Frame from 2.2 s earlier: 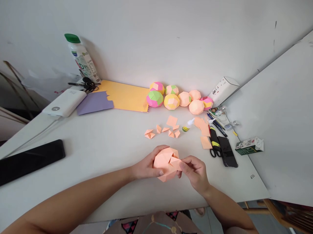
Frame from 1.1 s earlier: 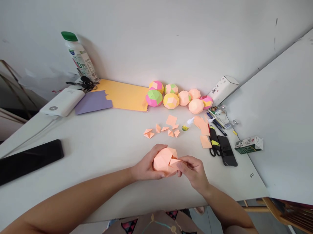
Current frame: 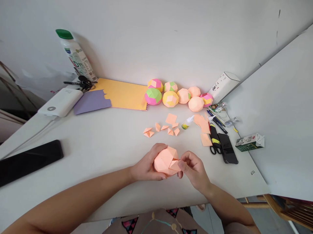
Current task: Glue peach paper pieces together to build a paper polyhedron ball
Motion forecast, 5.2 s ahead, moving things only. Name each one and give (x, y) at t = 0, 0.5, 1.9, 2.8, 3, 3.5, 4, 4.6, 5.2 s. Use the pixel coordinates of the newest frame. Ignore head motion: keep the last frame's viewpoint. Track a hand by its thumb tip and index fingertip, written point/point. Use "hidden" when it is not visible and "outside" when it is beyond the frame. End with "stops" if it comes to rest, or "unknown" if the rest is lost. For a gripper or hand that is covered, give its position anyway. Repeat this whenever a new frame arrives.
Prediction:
unfinished peach paper polyhedron ball: (167, 161) (168, 163) (168, 163) (167, 171) (167, 171) (166, 172) (166, 173) (165, 176) (164, 178)
left hand: (165, 179)/(169, 146) (167, 181)/(171, 147) (170, 181)/(173, 152) (165, 172)/(168, 168) (165, 170)/(166, 171) (165, 172)/(165, 173) (163, 173)/(167, 177) (166, 170)/(166, 177) (165, 170)/(164, 176)
right hand: (178, 161)/(182, 165) (176, 163)/(183, 166) (174, 167)/(177, 167) (171, 179)/(173, 176) (170, 180)/(172, 177) (171, 180)/(173, 178) (170, 182)/(170, 182) stops

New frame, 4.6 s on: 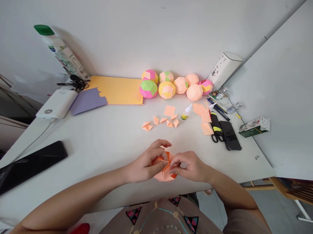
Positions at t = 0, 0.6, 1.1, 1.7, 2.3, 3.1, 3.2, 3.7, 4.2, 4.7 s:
unfinished peach paper polyhedron ball: (165, 166) (164, 168) (164, 168) (163, 165) (166, 167) (166, 159) (166, 159) (167, 162) (167, 163) (165, 166)
left hand: (165, 161)/(165, 167) (165, 160)/(164, 167) (164, 162)/(162, 168) (157, 179)/(170, 150) (170, 191)/(177, 153) (172, 178)/(169, 144) (172, 175)/(169, 145) (160, 155)/(168, 149) (162, 158)/(172, 149) (166, 157)/(168, 155)
right hand: (170, 171)/(171, 170) (169, 171)/(171, 170) (169, 172)/(170, 170) (169, 166)/(172, 163) (170, 165)/(174, 163) (170, 166)/(174, 152) (170, 166)/(174, 153) (169, 167)/(171, 159) stops

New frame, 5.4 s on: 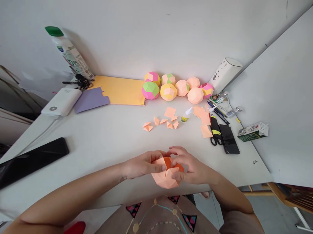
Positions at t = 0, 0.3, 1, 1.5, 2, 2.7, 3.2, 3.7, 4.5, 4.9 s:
unfinished peach paper polyhedron ball: (167, 172) (168, 168) (168, 172) (167, 175) (167, 176) (169, 158) (167, 160) (165, 160) (169, 148) (167, 146)
left hand: (169, 167)/(174, 163) (169, 161)/(176, 160) (168, 170)/(170, 173) (169, 171)/(170, 175) (168, 181)/(174, 180) (165, 164)/(163, 166) (167, 162)/(166, 165) (163, 145)/(170, 160) (162, 154)/(165, 134) (159, 152)/(163, 133)
right hand: (172, 177)/(171, 172) (171, 167)/(170, 170) (169, 171)/(172, 175) (168, 174)/(172, 177) (166, 174)/(169, 178) (177, 145)/(174, 143) (171, 148)/(168, 145) (170, 148)/(168, 147) (179, 141)/(173, 143) (176, 148)/(169, 145)

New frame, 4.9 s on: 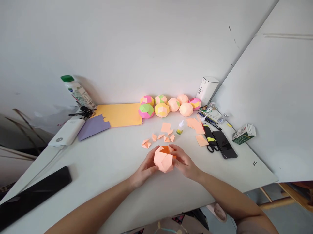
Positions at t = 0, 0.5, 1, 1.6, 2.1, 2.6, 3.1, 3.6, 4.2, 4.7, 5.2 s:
left hand: (157, 165)/(160, 146) (162, 173)/(158, 147) (163, 172)/(159, 147) (161, 168)/(155, 146) (162, 173)/(164, 175) (160, 171)/(164, 176) (162, 170)/(162, 174) (162, 170)/(163, 174) (163, 170)/(165, 172) (164, 170)/(165, 171) (159, 180)/(162, 166)
right hand: (172, 159)/(166, 157) (172, 173)/(164, 171) (166, 182)/(165, 176) (168, 171)/(166, 173) (168, 170)/(166, 173) (168, 168)/(169, 173) (169, 169)/(167, 168) (172, 172)/(166, 167) (169, 170)/(170, 174) (169, 173)/(171, 177) (169, 173)/(168, 175)

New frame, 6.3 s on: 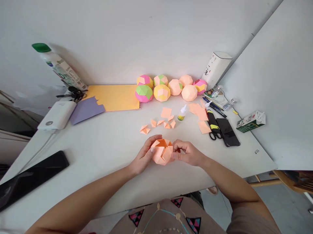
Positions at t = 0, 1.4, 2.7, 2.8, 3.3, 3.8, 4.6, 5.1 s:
unfinished peach paper polyhedron ball: (162, 151) (164, 158) (162, 160) (161, 160) (161, 159) (165, 155) (172, 150) (170, 148)
left hand: (153, 147)/(161, 137) (163, 156)/(160, 165) (163, 157)/(160, 166) (163, 157)/(160, 165) (163, 157)/(159, 165) (163, 161)/(166, 139) (167, 161)/(167, 138) (160, 147)/(164, 137)
right hand: (170, 155)/(175, 156) (166, 162)/(169, 167) (166, 161)/(172, 171) (166, 160)/(171, 171) (164, 159)/(169, 168) (169, 151)/(174, 158) (178, 140)/(181, 149) (177, 142)/(181, 149)

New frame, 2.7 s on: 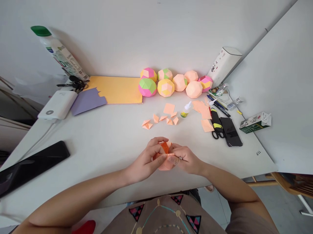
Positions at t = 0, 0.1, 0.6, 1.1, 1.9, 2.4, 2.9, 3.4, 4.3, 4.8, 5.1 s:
unfinished peach paper polyhedron ball: (164, 156) (164, 156) (164, 155) (168, 151) (174, 147) (173, 145) (173, 142) (172, 144) (175, 146) (176, 144) (176, 144)
left hand: (166, 153)/(163, 162) (166, 153)/(163, 161) (166, 153)/(162, 161) (166, 157)/(170, 136) (169, 157)/(170, 135) (163, 143)/(166, 134) (161, 142)/(167, 132) (160, 139)/(168, 134) (162, 140)/(172, 137) (163, 142)/(172, 136) (162, 142)/(169, 136)
right hand: (169, 157)/(174, 168) (169, 157)/(174, 168) (168, 156)/(172, 165) (173, 148)/(177, 155) (182, 137)/(184, 146) (181, 139)/(184, 146) (181, 142)/(181, 152) (173, 156)/(174, 163) (175, 156)/(178, 164) (179, 148)/(180, 158) (184, 140)/(179, 148)

